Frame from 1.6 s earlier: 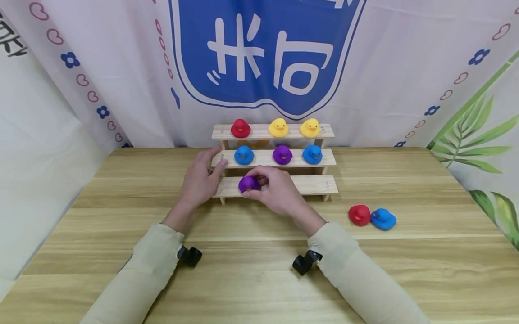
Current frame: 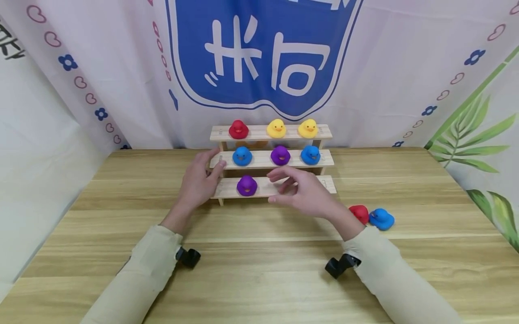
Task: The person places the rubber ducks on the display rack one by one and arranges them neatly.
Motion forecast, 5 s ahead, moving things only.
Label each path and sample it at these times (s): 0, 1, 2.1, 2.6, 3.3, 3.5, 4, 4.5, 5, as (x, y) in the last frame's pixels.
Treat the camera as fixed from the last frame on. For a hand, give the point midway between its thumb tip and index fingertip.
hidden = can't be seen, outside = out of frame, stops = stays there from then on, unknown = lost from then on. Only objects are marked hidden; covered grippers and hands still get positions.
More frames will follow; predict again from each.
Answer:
red rubber duck: (359, 213) (359, 213) (357, 215) (353, 215) (353, 208) (353, 202) (336, 189) (309, 182) (289, 184)
right hand: (262, 188) (332, 186) (349, 209) (345, 213) (343, 207) (342, 201) (326, 188) (301, 182) (281, 184)

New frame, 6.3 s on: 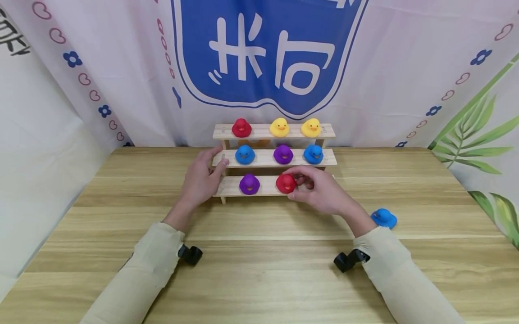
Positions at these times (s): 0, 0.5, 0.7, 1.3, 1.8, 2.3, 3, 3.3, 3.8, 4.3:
blue rubber duck: (384, 219) (384, 219) (384, 219) (384, 219) (384, 219) (384, 219) (384, 216) (383, 214) (377, 203) (352, 186)
right hand: (279, 185) (281, 186) (285, 185) (320, 182) (356, 192) (370, 202) (366, 213) (365, 215) (361, 201) (341, 186)

